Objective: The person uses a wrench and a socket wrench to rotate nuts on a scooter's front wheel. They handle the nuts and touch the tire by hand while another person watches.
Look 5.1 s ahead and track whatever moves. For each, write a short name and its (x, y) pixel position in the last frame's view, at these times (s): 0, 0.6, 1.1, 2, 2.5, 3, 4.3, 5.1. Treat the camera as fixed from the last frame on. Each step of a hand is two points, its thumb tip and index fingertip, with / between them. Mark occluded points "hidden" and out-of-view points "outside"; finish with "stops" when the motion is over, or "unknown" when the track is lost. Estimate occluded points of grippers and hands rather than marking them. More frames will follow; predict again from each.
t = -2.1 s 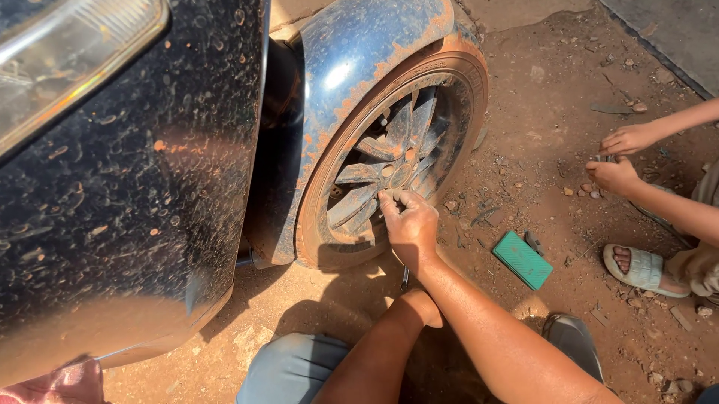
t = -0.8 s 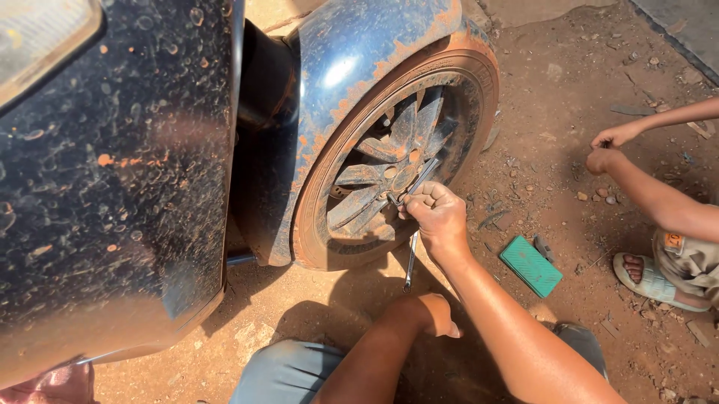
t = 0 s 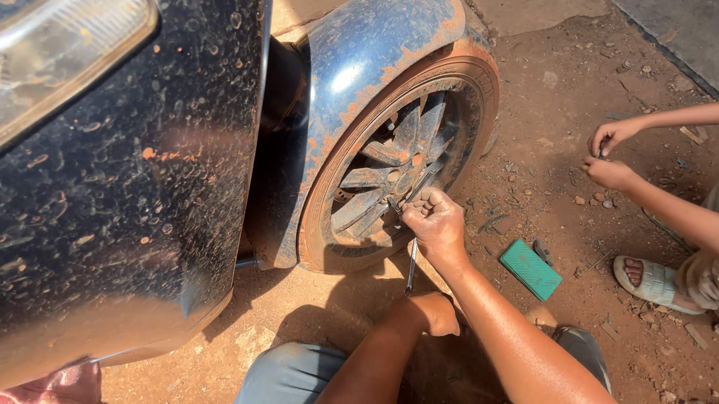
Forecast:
L-shaped metal socket wrench: (411, 193) (413, 193) (416, 182) (396, 203) (395, 212) (412, 206) (407, 203) (386, 232)
left hand: (459, 334)/(448, 323) (457, 330)/(443, 320) (458, 326)/(443, 316) (461, 328)/(448, 314) (470, 341)/(445, 323) (468, 340)/(446, 324) (466, 336)/(440, 323) (455, 314)/(443, 305)
right hand: (407, 207)/(410, 206) (410, 209)/(414, 211) (412, 200)/(415, 203) (395, 207)/(395, 196) (405, 238)/(400, 196) (415, 221)/(422, 185) (422, 227)/(416, 191) (391, 235)/(384, 227)

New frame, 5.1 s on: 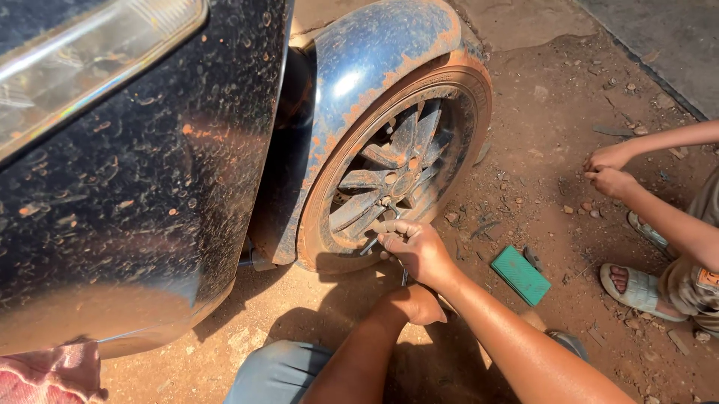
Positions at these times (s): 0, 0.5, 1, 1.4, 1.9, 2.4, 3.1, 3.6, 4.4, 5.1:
L-shaped metal socket wrench: (379, 236) (408, 215) (415, 181) (425, 196) (423, 194) (423, 193) (432, 190) (418, 188) (418, 187) (412, 189)
left hand: (444, 319)/(433, 311) (404, 237)/(404, 240) (389, 197)/(397, 203) (384, 201)/(400, 203) (384, 207)/(395, 206) (386, 203)/(398, 206) (385, 201)/(401, 202) (390, 200)/(396, 205) (384, 204)/(398, 203) (390, 204)/(399, 205)
right hand: (384, 238)/(377, 231) (413, 200)/(409, 202) (413, 194)/(412, 186) (429, 195)/(423, 196) (426, 192)/(422, 191) (422, 194)/(419, 194) (424, 194)/(420, 197) (413, 201)/(415, 192) (412, 202)/(413, 192) (408, 206)/(409, 195)

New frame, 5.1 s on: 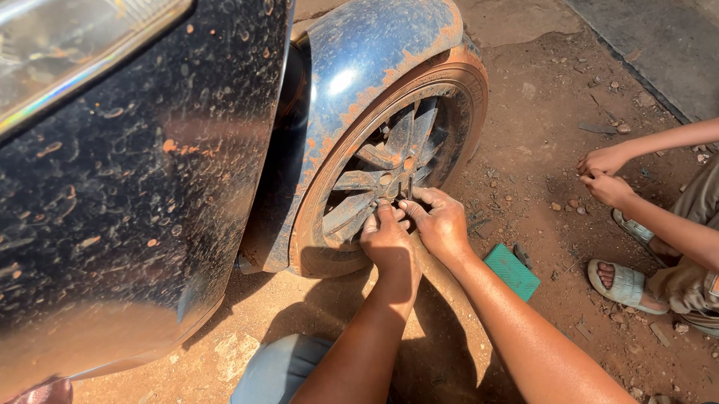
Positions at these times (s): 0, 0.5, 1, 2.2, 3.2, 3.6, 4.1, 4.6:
L-shaped metal socket wrench: (408, 187) (382, 230) (412, 209) (387, 226) (432, 188) (405, 212) (409, 208) (424, 196)
left hand: (386, 202)/(395, 203) (440, 317)/(438, 306) (442, 321)/(438, 312) (454, 334)/(440, 327) (464, 334)/(446, 313) (463, 329)/(444, 316) (460, 326)/(439, 311) (399, 217)/(408, 213)
right hand: (404, 204)/(405, 193) (396, 226)/(393, 204) (421, 204)/(415, 208) (409, 237)/(394, 206) (423, 223)/(424, 192) (418, 237)/(409, 203) (410, 228)/(403, 215) (418, 200)/(417, 211)

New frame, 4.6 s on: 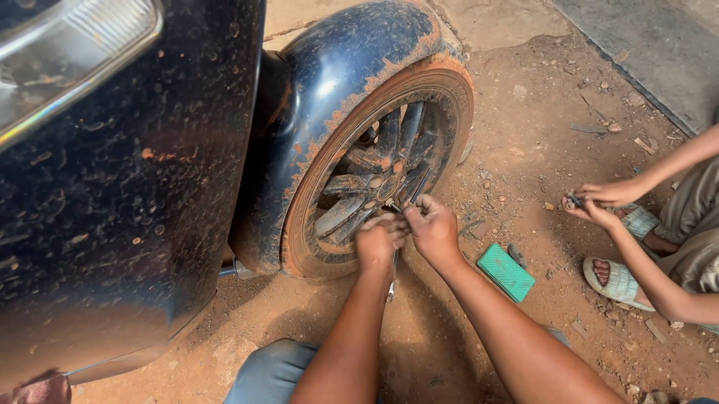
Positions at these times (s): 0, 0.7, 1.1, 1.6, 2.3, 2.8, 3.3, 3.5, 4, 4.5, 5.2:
L-shaped metal socket wrench: (412, 200) (423, 183) (424, 182) (438, 168) (418, 172) (419, 176) (415, 179) (410, 186) (386, 211) (421, 186) (418, 175)
left hand: (389, 220)/(398, 216) (386, 208)/(405, 197) (390, 209)/(402, 200) (392, 202)/(402, 206) (391, 203)/(400, 202) (386, 208)/(403, 196) (400, 222)/(413, 219) (392, 205)/(404, 205) (469, 294)/(465, 299) (464, 311)/(467, 312) (469, 308)/(460, 306)
right hand: (407, 204)/(406, 214) (423, 183)/(426, 190) (420, 185)/(424, 192) (421, 183)/(421, 193) (410, 187)/(418, 192) (411, 187)/(416, 191) (405, 187)/(408, 173) (405, 192)/(404, 180) (402, 216)/(395, 202) (425, 206)/(416, 179) (426, 204)/(420, 172)

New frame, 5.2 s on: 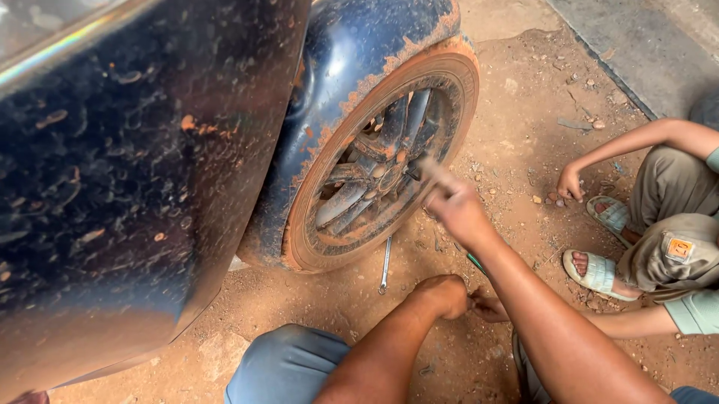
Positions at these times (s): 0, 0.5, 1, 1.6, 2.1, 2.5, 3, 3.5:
L-shaped metal socket wrench: (418, 171) (432, 167) (418, 176) (409, 189) (422, 169) (421, 173) (440, 158) (505, 255)
right hand: (426, 201)/(420, 168) (422, 214)/(414, 182) (428, 192)/(424, 179) (411, 221)/(401, 197) (439, 189)/(437, 158) (428, 196)/(425, 163) (423, 174)/(420, 176) (485, 255)/(492, 244)

